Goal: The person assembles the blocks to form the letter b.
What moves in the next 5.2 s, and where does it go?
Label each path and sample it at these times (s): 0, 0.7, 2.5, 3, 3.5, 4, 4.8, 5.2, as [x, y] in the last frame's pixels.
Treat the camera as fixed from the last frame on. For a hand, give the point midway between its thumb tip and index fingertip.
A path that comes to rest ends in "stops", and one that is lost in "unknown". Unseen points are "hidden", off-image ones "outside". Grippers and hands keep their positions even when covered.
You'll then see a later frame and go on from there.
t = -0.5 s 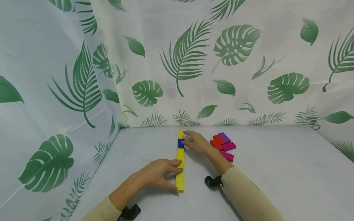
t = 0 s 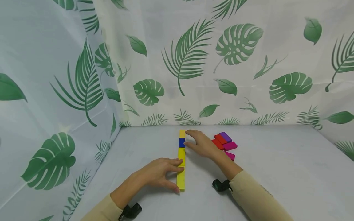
right hand: [194, 138] [202, 133] unknown

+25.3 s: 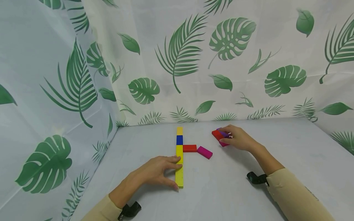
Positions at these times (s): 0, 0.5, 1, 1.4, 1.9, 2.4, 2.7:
magenta block: [226, 142] [226, 141] [226, 141] [225, 143] [223, 146] [221, 148] [219, 149]
right hand: [227, 136] [229, 141] [230, 142] [230, 143] [228, 144] [225, 146] [225, 147]

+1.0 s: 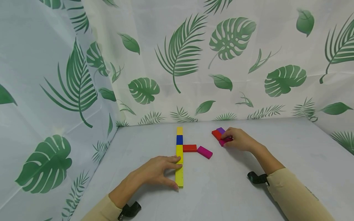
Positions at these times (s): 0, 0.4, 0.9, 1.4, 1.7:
magenta block: [226, 141] [225, 143] [223, 146] [221, 148] [219, 149]
right hand: [230, 142] [230, 143] [228, 144] [225, 146] [225, 147]

